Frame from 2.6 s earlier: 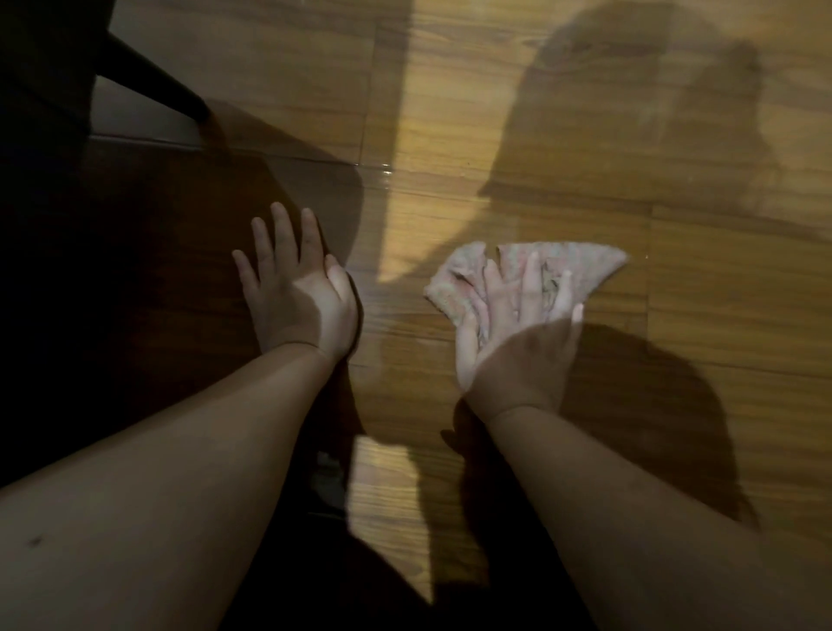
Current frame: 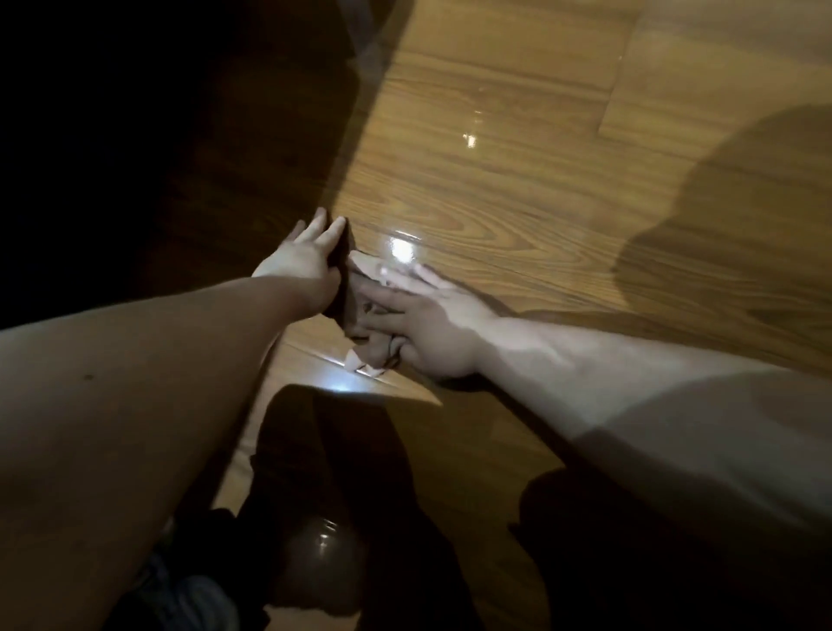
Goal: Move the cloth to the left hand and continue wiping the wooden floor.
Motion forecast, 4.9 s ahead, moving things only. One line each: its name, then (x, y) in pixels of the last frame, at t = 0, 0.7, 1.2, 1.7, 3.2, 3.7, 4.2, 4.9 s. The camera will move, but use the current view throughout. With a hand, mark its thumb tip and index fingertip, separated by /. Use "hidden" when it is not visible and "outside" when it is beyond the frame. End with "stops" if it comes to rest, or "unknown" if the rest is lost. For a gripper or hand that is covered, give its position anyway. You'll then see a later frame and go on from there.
pink striped cloth: (373, 310) (596, 222) (493, 372) (445, 513) outside outside outside outside
left hand: (333, 256)/(343, 201) (335, 305)/(330, 248) (357, 307)/(364, 256) (400, 475)/(430, 442) outside outside outside outside
right hand: (390, 328)/(348, 297) (569, 254)/(596, 203) (470, 417)/(497, 357) (449, 530)/(450, 548) outside outside outside outside

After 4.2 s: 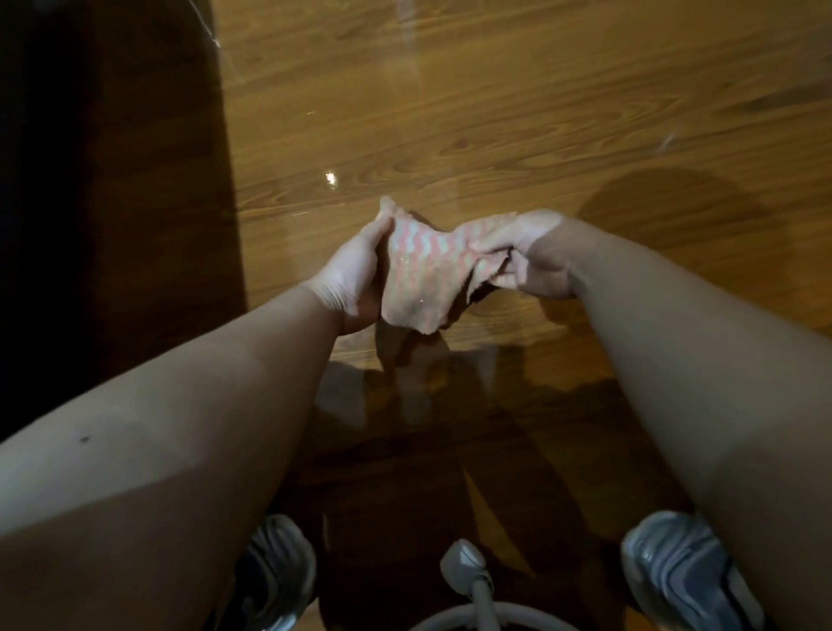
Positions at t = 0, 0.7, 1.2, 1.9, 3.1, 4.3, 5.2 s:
pink striped cloth: (435, 267) (473, 250) (488, 192) (479, 301) outside outside outside
left hand: (394, 212)/(431, 234) (394, 260)/(394, 230) (384, 188)/(380, 185) (465, 246)/(465, 257) outside outside outside
right hand: (466, 250)/(459, 238) (557, 225)/(547, 211) (563, 150)/(565, 183) (476, 250)/(474, 249) unknown

